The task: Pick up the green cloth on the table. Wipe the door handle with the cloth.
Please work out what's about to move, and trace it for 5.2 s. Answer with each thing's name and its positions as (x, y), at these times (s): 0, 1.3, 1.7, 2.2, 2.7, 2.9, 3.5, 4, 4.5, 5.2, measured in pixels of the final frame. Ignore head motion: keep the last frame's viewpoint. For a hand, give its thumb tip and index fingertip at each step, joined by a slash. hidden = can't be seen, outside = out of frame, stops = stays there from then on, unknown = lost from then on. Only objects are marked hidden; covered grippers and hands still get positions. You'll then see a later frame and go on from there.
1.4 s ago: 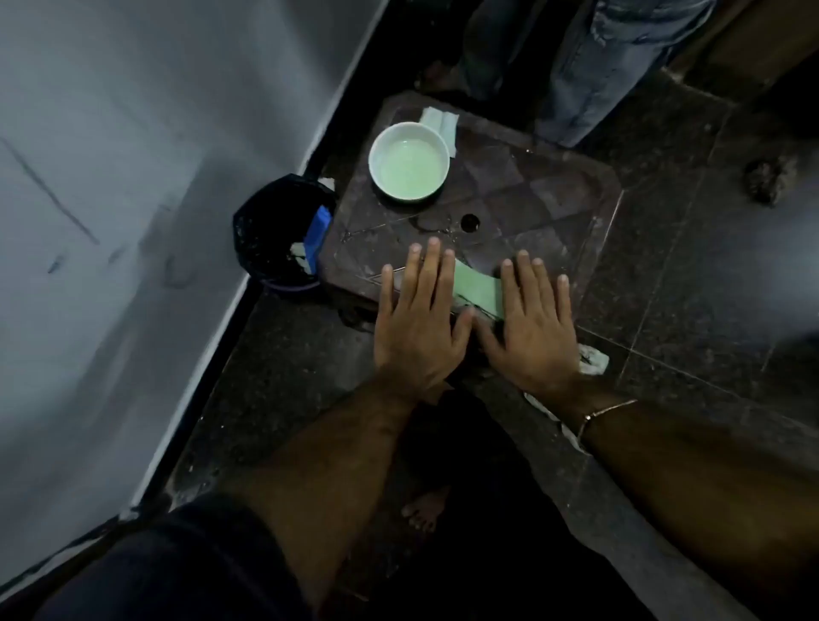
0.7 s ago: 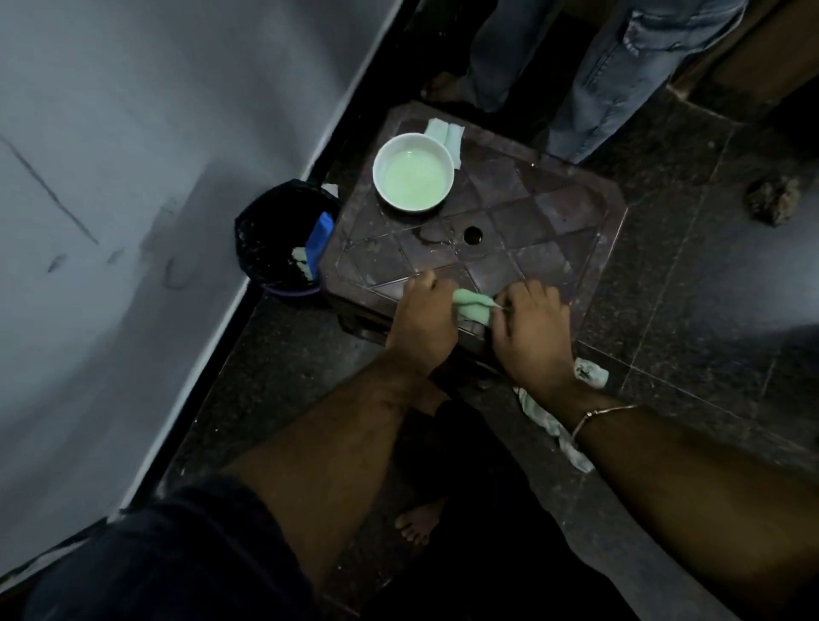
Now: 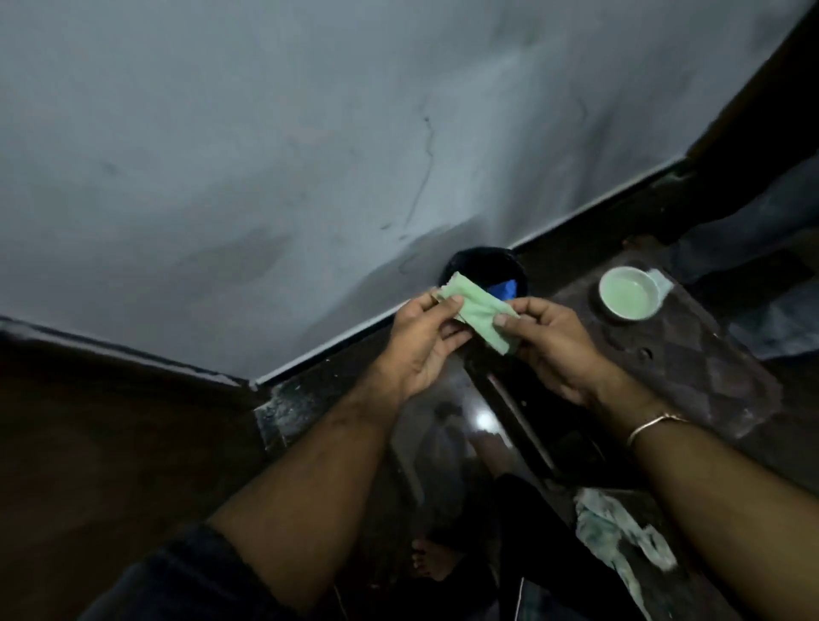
green cloth: (481, 311) outside outside outside outside outside outside outside outside outside
left hand: (462, 302)/(465, 296) outside unknown
right hand: (495, 325)/(491, 314) outside unknown

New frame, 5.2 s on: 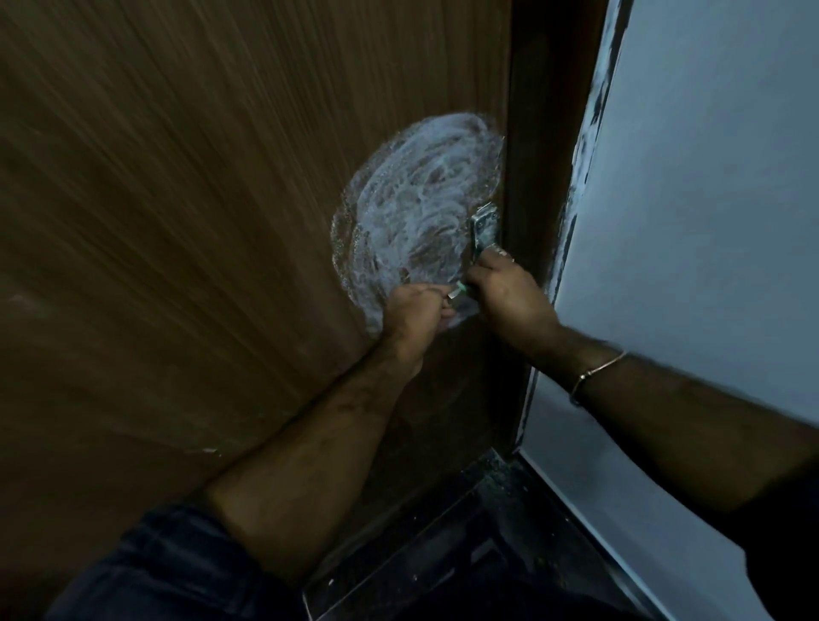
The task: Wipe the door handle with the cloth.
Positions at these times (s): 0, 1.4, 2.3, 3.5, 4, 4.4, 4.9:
green cloth: (462, 287) (507, 270) (494, 254) hidden hidden hidden hidden
left hand: (434, 299)/(455, 292) (471, 277)/(476, 279) (464, 287)/(469, 288) (462, 288)/(467, 288) (459, 286)/(467, 287) (460, 286)/(466, 292) (453, 296)/(469, 294)
right hand: (472, 296)/(464, 285) (511, 265)/(517, 256) (501, 278)/(491, 269) (500, 256)/(494, 259) (509, 251)/(499, 252) (469, 289)/(464, 277) (489, 286)/(480, 278)

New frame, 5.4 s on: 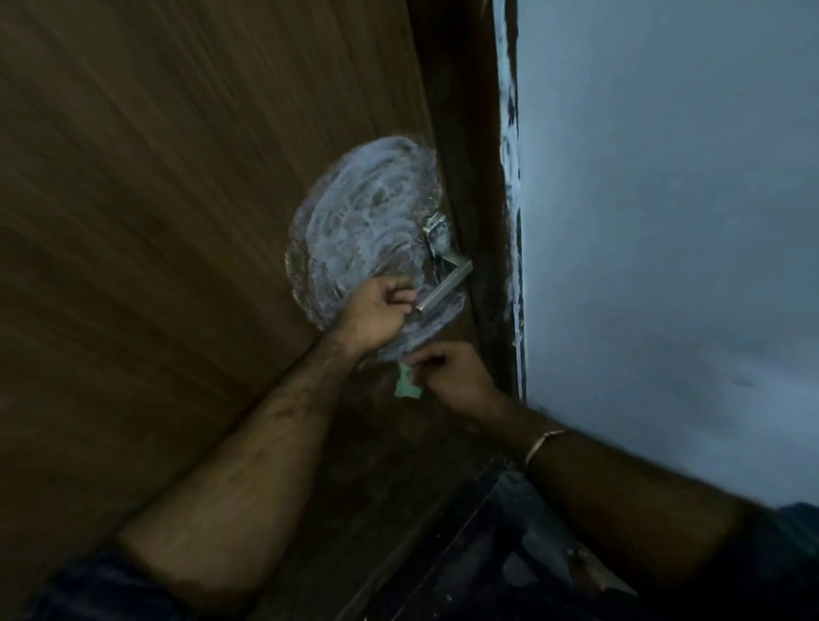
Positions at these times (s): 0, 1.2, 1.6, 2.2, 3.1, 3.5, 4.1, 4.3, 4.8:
green cloth: (407, 382) (441, 299) (440, 288) (456, 276) (448, 276) (455, 284) (461, 279) (463, 277) (475, 274)
left hand: (395, 316)/(411, 289) (430, 277)/(438, 269) (436, 275)/(436, 262) (457, 291)/(452, 267) (419, 253)/(426, 254) (453, 261)/(451, 263) (436, 269)/(438, 272) (432, 268)/(442, 268) (454, 266)/(456, 264)
right hand: (415, 375)/(407, 363) (452, 296)/(448, 297) (452, 279)/(452, 279) (460, 270)/(448, 265) (470, 268)/(471, 245) (465, 268)/(484, 220) (472, 273)/(475, 252) (483, 263)/(478, 256) (510, 231)/(519, 229)

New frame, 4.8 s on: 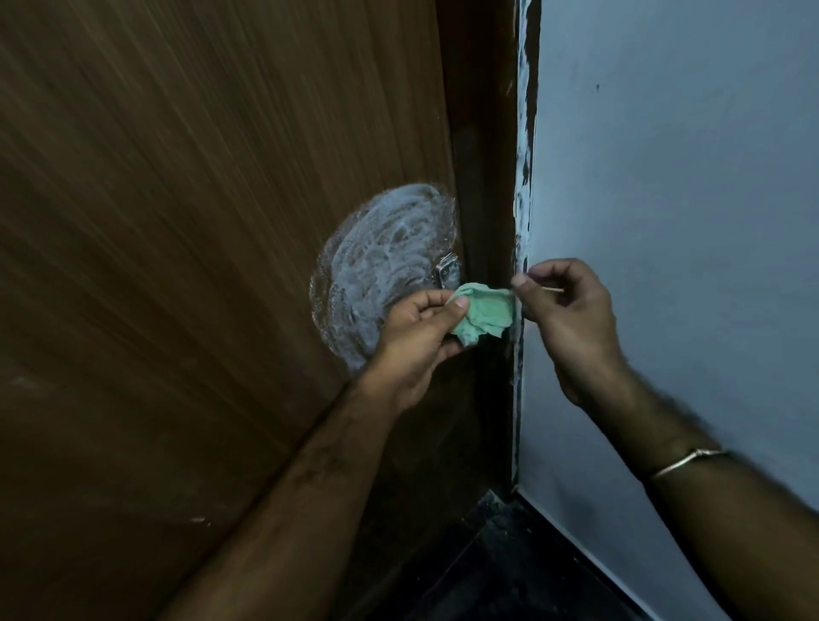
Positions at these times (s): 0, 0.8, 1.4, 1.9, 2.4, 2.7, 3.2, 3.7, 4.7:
green cloth: (484, 312) (484, 341) (479, 345) (481, 339) (468, 271) (445, 281) (443, 255) (448, 298) (450, 253)
left hand: (465, 303)/(467, 302) (474, 308)/(481, 327) (457, 325)/(459, 310) (473, 325)/(479, 333) (434, 321)/(445, 319) (431, 331)/(440, 333) (429, 332)/(441, 325) stops
right hand: (518, 277)/(527, 276) (519, 300)/(508, 280) (480, 346)/(476, 329) (470, 324)/(481, 325) (475, 276)/(467, 274) (445, 289)/(443, 281) (454, 277)/(439, 263) (458, 291)/(450, 287) (462, 267)/(448, 256)

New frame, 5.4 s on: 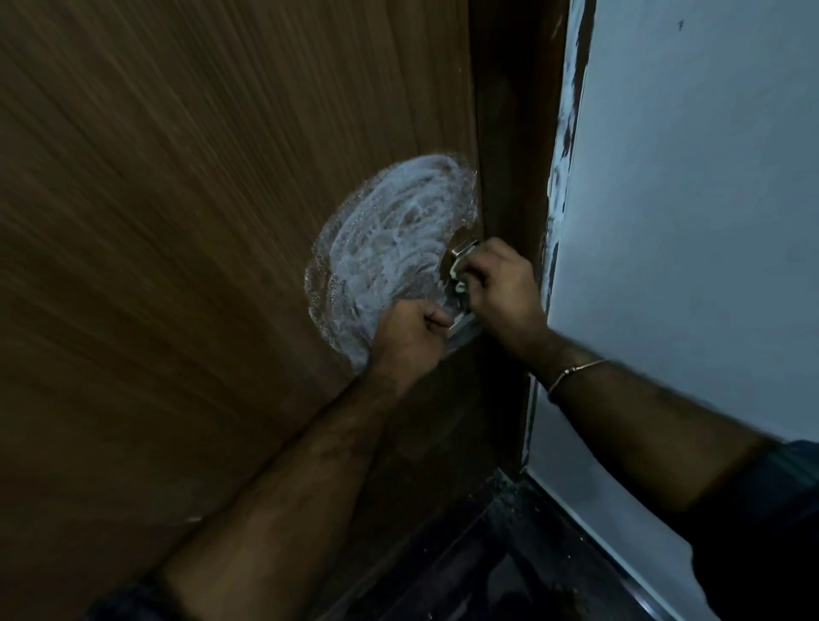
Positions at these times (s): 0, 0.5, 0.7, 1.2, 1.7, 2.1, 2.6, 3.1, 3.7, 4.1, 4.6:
green cloth: (458, 274) (458, 323) (459, 316) (461, 300) (456, 296) (451, 294) (470, 302) (488, 309) (496, 297) (502, 286) (468, 298)
left hand: (437, 326)/(453, 321) (431, 324)/(446, 320) (435, 330)/(447, 318) (433, 334)/(448, 321) (433, 337)/(446, 324) (426, 338)/(446, 326) (428, 335)/(450, 327) (425, 332)/(448, 329) (442, 336)/(449, 324) (440, 348)/(445, 339) (442, 356)/(444, 338)
right hand: (472, 275)/(462, 270) (470, 320)/(458, 310) (453, 328)/(444, 323) (465, 315)/(485, 302) (466, 328)/(473, 319) (453, 295)/(464, 291) (481, 313)/(491, 295) (488, 324)/(488, 311) (475, 322)/(471, 314) (513, 288)/(500, 277) (481, 296)/(467, 285)

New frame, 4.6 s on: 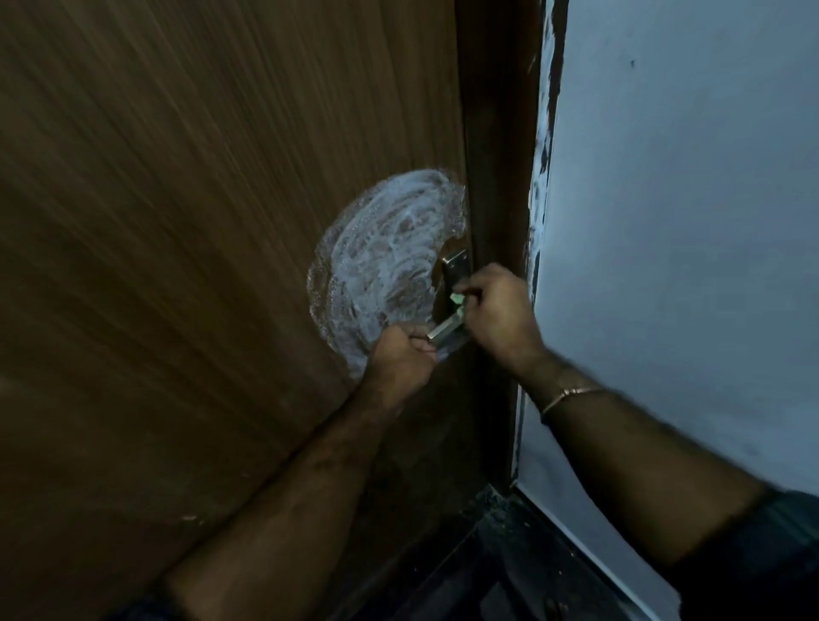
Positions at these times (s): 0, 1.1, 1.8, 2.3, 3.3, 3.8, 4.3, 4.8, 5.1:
green cloth: (458, 302) hidden (453, 262) (449, 258) (455, 230) (454, 214) (441, 199) (443, 212) (445, 237)
left hand: (433, 357)/(435, 340) (430, 350)/(437, 347) (422, 346)/(434, 342) (424, 344)/(440, 344) (421, 338)/(441, 335) stops
right hand: (470, 300)/(457, 290) (447, 291)/(440, 280) (466, 261)/(458, 247) (462, 256)/(461, 242) (469, 233)/(465, 216) (466, 213)/(460, 200) (452, 202)/(443, 188) (459, 205)/(449, 197) (465, 235)/(451, 233)

